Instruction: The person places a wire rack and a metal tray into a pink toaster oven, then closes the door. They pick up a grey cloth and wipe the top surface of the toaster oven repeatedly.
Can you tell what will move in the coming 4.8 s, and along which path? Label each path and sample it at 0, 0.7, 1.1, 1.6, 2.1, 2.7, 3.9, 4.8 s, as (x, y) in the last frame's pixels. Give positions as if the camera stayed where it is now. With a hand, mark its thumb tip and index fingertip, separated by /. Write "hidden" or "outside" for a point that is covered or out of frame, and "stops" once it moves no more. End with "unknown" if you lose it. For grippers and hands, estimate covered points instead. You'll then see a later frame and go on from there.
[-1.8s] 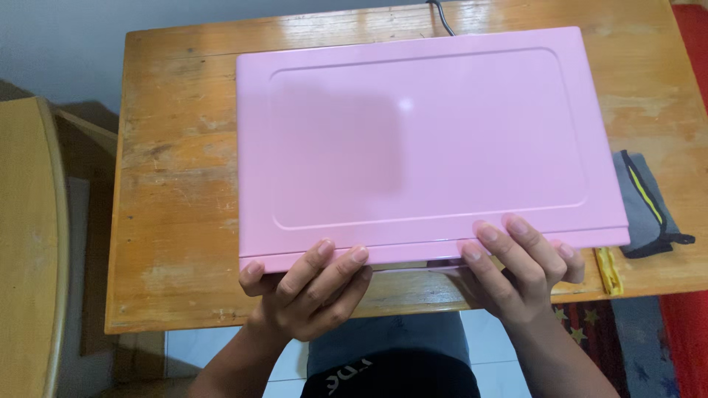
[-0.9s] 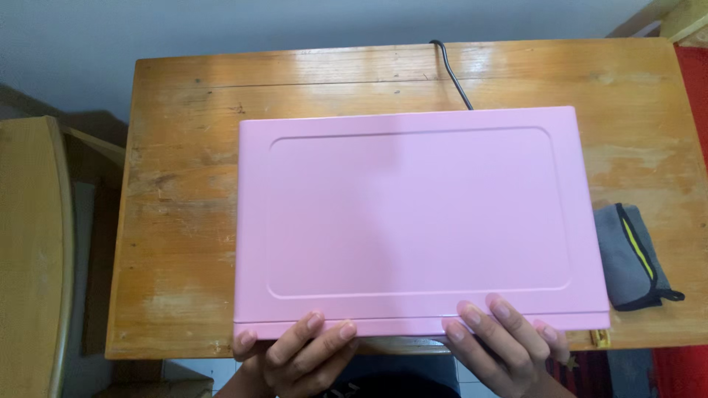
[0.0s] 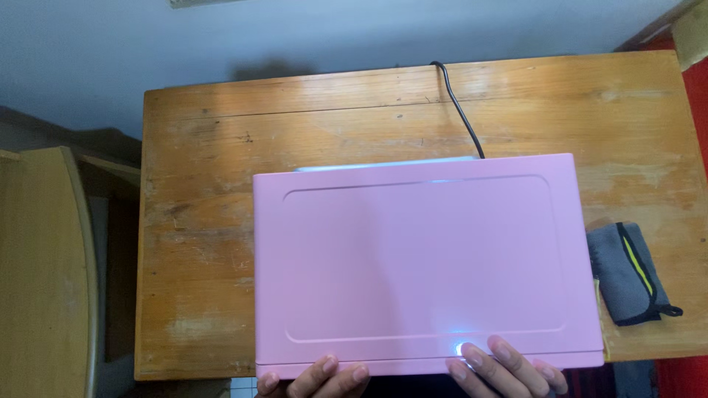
grey and yellow cloth: (626, 273) (626, 273) (626, 273) (626, 273) (626, 273) (626, 273) (706, 267) (522, 372)
left hand: (368, 371)/(364, 366) (367, 337)/(364, 348) (371, 342)/(369, 347) (401, 372)/(391, 370) outside (617, 350)/(636, 313) (664, 309)/(706, 287) outside/(477, 395)
right hand: (453, 368)/(455, 356) (433, 351)/(455, 344) (438, 346)/(458, 339) (476, 396)/(512, 393) outside (652, 337)/(683, 321) outside outside

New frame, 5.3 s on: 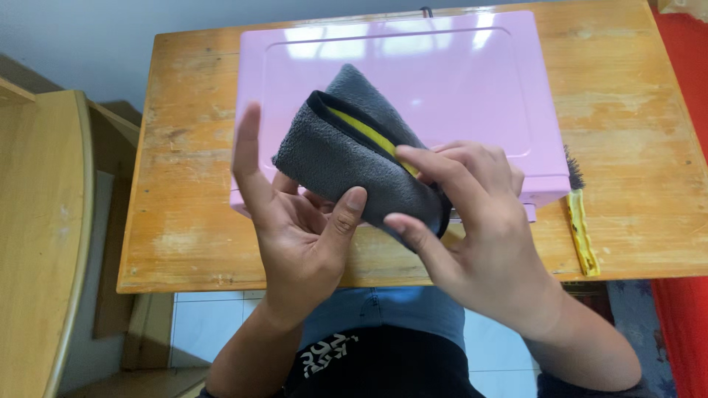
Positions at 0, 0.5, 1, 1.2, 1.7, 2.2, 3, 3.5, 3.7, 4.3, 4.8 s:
grey and yellow cloth: (360, 153) (357, 173) (372, 286) (376, 291) (377, 276) (394, 280) (389, 242) (397, 248) (398, 258) (397, 289) (400, 265)
left hand: (356, 196)/(261, 122) (333, 212)/(306, 174) (351, 319)/(335, 294) (351, 295)/(338, 284) (353, 283)/(330, 277) (322, 269)/(300, 259) (264, 238)/(251, 218) (295, 242)/(286, 222) (287, 233)/(287, 231) (270, 258)/(272, 251) (276, 272)/(286, 270)
right hand: (393, 221)/(405, 154) (407, 224)/(400, 196) (413, 313)/(409, 280) (418, 298)/(415, 275) (434, 272)/(449, 270) (505, 241)/(517, 244) (542, 212)/(539, 204) (513, 228)/(519, 215) (512, 241)/(510, 230) (541, 254)/(518, 246) (541, 250)/(517, 244)

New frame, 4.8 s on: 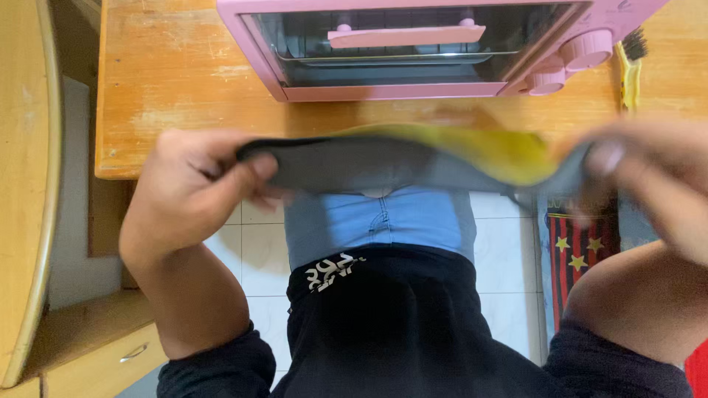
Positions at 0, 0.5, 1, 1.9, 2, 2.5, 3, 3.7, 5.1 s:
grey and yellow cloth: (420, 164) (428, 189) (410, 156) (402, 234) (405, 234) (404, 212) (430, 189) (445, 107) (440, 171)
left hand: (266, 165)/(278, 164) (277, 173)/(288, 178) (256, 152)/(270, 133) (399, 201)/(409, 184) (405, 202)/(414, 178) (388, 174)/(383, 159) (341, 152)/(323, 126) (373, 136)/(352, 58) (381, 183)/(392, 162)
right hand: (597, 153)/(562, 150) (598, 154)/(563, 149) (605, 147)/(563, 141) (422, 197)/(426, 171) (420, 199)/(422, 157) (451, 243)/(426, 237) (492, 222)/(542, 186) (536, 112)/(540, 98) (536, 153)/(523, 135)

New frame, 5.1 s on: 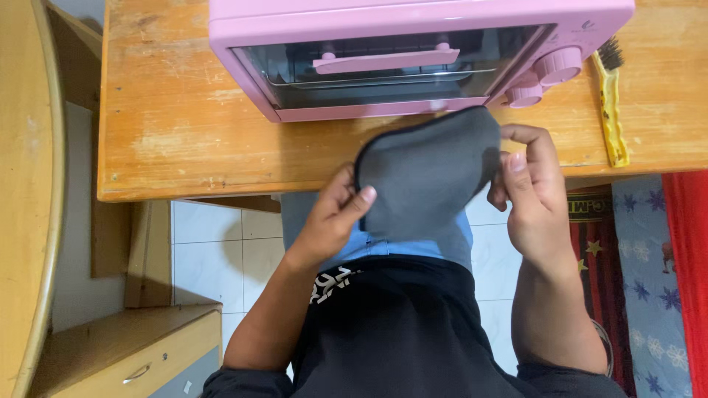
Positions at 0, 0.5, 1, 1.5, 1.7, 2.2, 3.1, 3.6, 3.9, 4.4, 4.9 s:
grey and yellow cloth: (426, 177) (395, 202) (402, 183) (411, 160) (411, 163) (409, 158) (423, 144) (418, 170) (409, 169) (394, 185) (394, 167)
left hand: (372, 192)/(381, 172) (352, 175)/(358, 145) (352, 185)/(313, 128) (351, 176)/(329, 160) (347, 161)/(330, 158) (347, 157)/(337, 105) (346, 122)/(352, 117) (365, 166)/(358, 142) (367, 194)/(373, 191) (341, 196)/(355, 191) (341, 178)/(336, 180)
right hand: (512, 155)/(500, 139) (448, 194)/(505, 107) (465, 178)/(518, 115) (471, 168)/(490, 129) (474, 166)/(490, 121) (491, 143)/(488, 106) (479, 142)/(491, 128) (447, 185)/(448, 136) (447, 191)/(446, 176) (448, 210)/(428, 190) (441, 167)/(465, 139)

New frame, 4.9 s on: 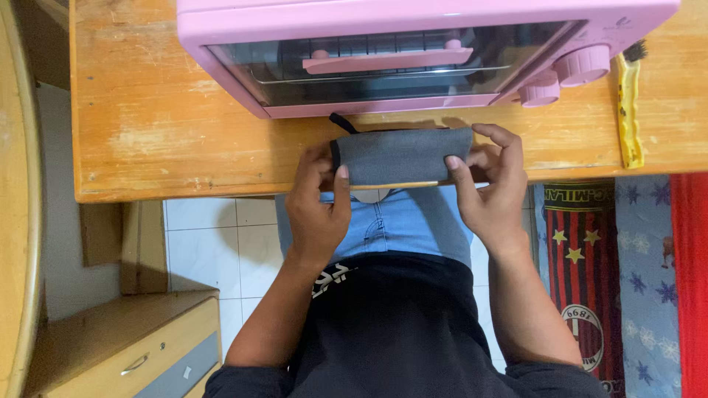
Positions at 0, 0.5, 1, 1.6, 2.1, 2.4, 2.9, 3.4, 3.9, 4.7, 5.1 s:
grey and yellow cloth: (400, 157) (399, 158) (393, 161) (387, 157) (388, 160) (398, 158) (421, 185) (403, 217) (458, 206) (504, 18) outside
left hand: (343, 168)/(337, 170) (347, 167)/(337, 152) (349, 187)/(365, 148) (356, 200)/(353, 157) (355, 198)/(354, 168) (361, 199)/(356, 173) (412, 251)/(398, 210) (387, 216)/(389, 199) (423, 196)/(409, 168) (358, 23)/outside (370, 41)/outside
right hand: (451, 158)/(479, 127) (447, 156)/(479, 132) (443, 173)/(422, 139) (416, 193)/(420, 137) (425, 184)/(425, 140) (421, 192)/(448, 163) (430, 202)/(439, 173) (439, 228)/(419, 182) (463, 218)/(448, 163) unknown

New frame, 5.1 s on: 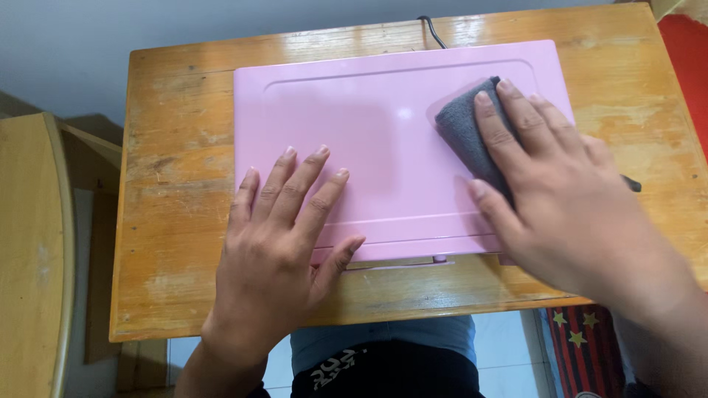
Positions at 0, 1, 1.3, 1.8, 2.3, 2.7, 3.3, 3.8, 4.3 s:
grey and yellow cloth: (481, 133) (490, 107) (494, 103) (496, 104) (507, 105) (510, 95) (501, 112) (510, 90) (538, 80)
left hand: (361, 238)/(339, 174) (384, 269)/(354, 148) (383, 265)/(356, 142) (382, 266)/(356, 141) (361, 218)/(333, 138) (365, 212)/(331, 129) (360, 209)/(328, 126) (358, 202)/(354, 131) (369, 199)/(357, 126)
right hand: (476, 183)/(486, 98) (478, 152)/(478, 75) (480, 146)/(480, 69) (480, 144)/(489, 59) (483, 160)/(489, 77) (478, 148)/(494, 64) (481, 164)/(495, 80) (481, 138)/(499, 54) (505, 121)/(532, 41)

